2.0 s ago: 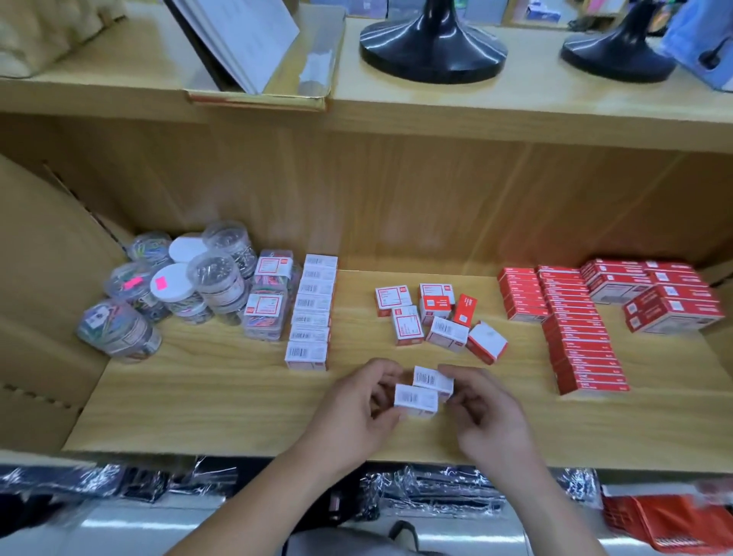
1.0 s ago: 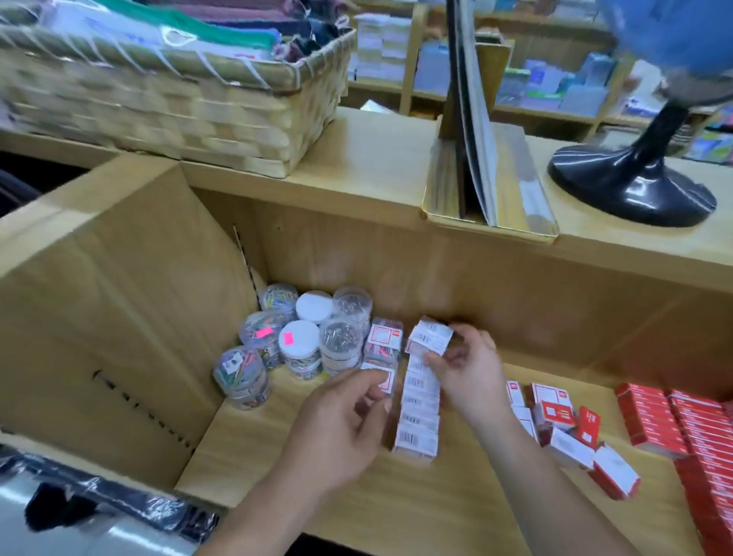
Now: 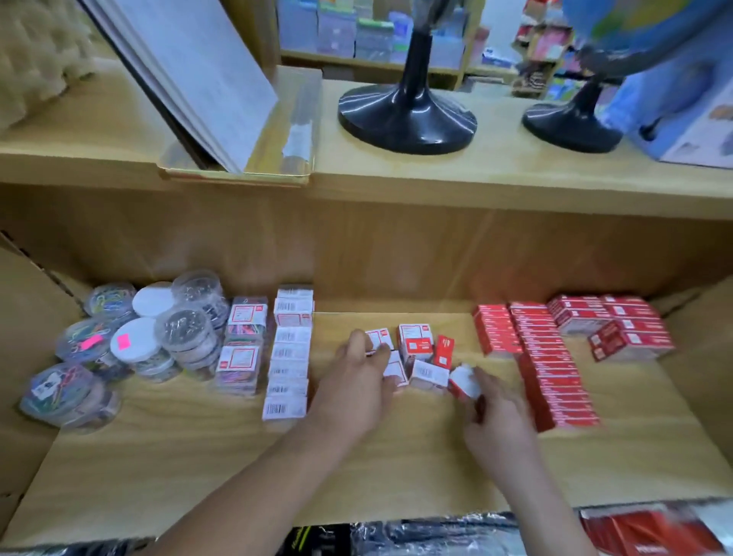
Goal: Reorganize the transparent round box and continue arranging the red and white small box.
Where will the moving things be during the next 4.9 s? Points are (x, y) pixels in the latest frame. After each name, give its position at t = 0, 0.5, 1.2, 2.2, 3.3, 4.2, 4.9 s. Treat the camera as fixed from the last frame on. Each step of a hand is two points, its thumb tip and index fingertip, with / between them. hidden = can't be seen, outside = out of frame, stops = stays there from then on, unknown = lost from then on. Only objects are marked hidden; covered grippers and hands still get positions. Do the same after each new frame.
small red and white box: (394, 368) (365, 432) (324, 456) (389, 456) (286, 342) stops
small red and white box: (465, 383) (413, 434) (381, 430) (386, 431) (289, 324) stops
small red and white box: (378, 339) (378, 339) (378, 339) (378, 339) (378, 339) (388, 414) (386, 430)
small red and white box: (443, 351) (443, 351) (443, 351) (443, 351) (443, 351) (465, 412) (456, 431)
left hand: (396, 374)/(387, 348) (371, 449)/(359, 408) (314, 469)/(321, 444) (378, 468)/(378, 419) (276, 349)/(269, 343) (388, 436)/(390, 406) (387, 450)/(382, 419)
right hand: (469, 407)/(471, 379) (413, 459)/(409, 425) (388, 464)/(397, 403) (383, 480)/(391, 418) (287, 357)/(286, 333) (467, 432)/(481, 421) (460, 456)/(461, 439)

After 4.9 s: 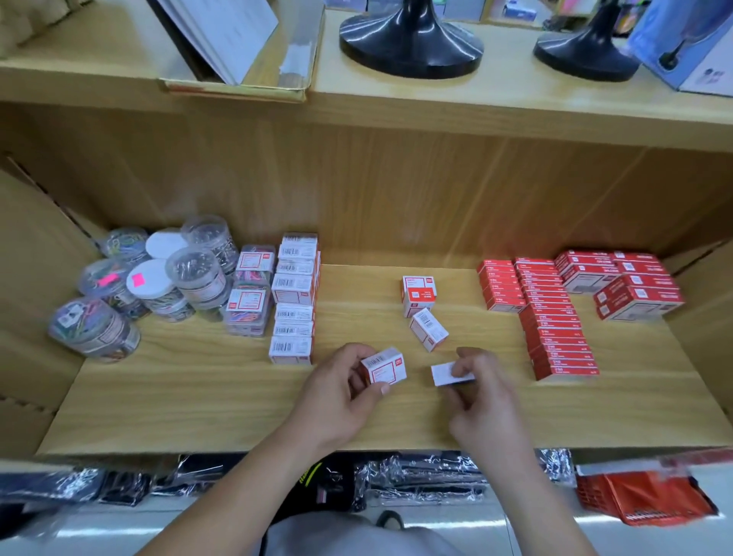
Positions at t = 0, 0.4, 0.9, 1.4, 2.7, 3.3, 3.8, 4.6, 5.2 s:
small red and white box: (384, 367) (383, 372) (383, 367) (387, 372) (399, 385) (290, 324) stops
small red and white box: (452, 374) (455, 386) (451, 390) (447, 367) (397, 363) (289, 304) (289, 298) stops
small red and white box: (428, 329) (428, 329) (428, 329) (428, 329) (428, 329) (428, 329) (428, 329) (411, 342) (391, 371)
small red and white box: (419, 299) (419, 299) (419, 299) (419, 299) (419, 299) (419, 299) (419, 299) (426, 309) (426, 331)
left hand: (385, 386)/(380, 359) (381, 391)/(378, 368) (383, 382)/(376, 352) (380, 383)/(373, 346) (394, 395)/(393, 340) (286, 334)/(289, 293) (272, 328)/(284, 304) (410, 355)/(417, 339) (388, 388)/(380, 355)
right hand: (456, 395)/(456, 376) (460, 402)/(465, 383) (446, 409)/(459, 381) (452, 377)/(462, 352) (403, 404)/(398, 359) (299, 341)/(297, 297) (288, 332)/(294, 321) (432, 304)/(430, 300) (423, 346)/(422, 316)

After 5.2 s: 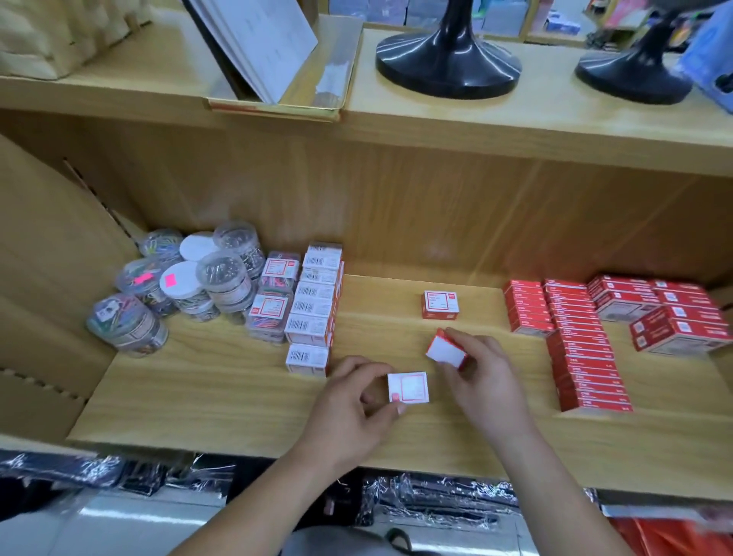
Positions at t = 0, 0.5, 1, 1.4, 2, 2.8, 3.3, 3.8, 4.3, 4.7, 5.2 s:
small red and white box: (408, 387) (400, 407) (409, 411) (412, 409) (307, 396) (315, 399) (315, 399) (315, 399) (315, 399) (314, 397) (269, 388)
small red and white box: (447, 350) (453, 397) (424, 387) (411, 387) (307, 375) (313, 378) stops
small red and white box: (440, 304) (440, 304) (440, 304) (440, 304) (440, 304) (386, 337) (284, 364) (284, 369) (296, 356) (303, 352) (295, 350)
left hand: (404, 406)/(397, 372) (388, 426)/(392, 398) (397, 425)/(399, 394) (407, 423)/(406, 382) (299, 411)/(301, 358) (288, 390)/(290, 372) (276, 374)/(274, 354) (270, 363)/(272, 364) (269, 371)/(266, 354) (305, 416)/(292, 386) (247, 403)/(245, 374)
right hand: (442, 365)/(443, 334) (456, 410)/(469, 374) (436, 412)/(438, 386) (409, 431)/(413, 381) (314, 420)/(312, 374) (382, 357)/(383, 332) (300, 367)/(301, 354) (318, 391)/(288, 371) (313, 375)/(320, 347) (318, 368)/(323, 342) (326, 373)/(333, 341)

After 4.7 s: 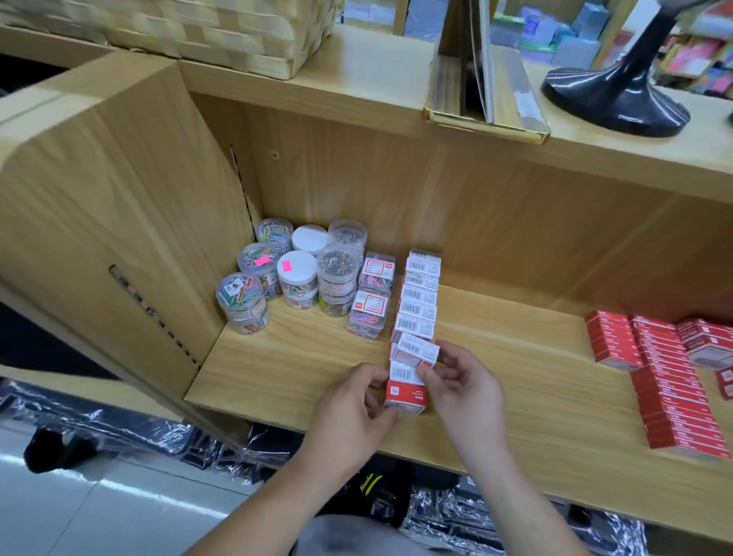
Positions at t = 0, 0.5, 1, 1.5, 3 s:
small red and white box: (405, 395) (374, 381) (411, 376) (405, 374) (412, 364)
left hand: (409, 412)/(397, 382) (367, 391)/(366, 364) (398, 385)/(399, 351) (401, 388)/(401, 357) (384, 399)/(378, 363)
right hand: (420, 368)/(428, 344) (433, 374)/(442, 344) (422, 387)/(435, 348) (418, 389)/(434, 364) (412, 394)/(424, 381)

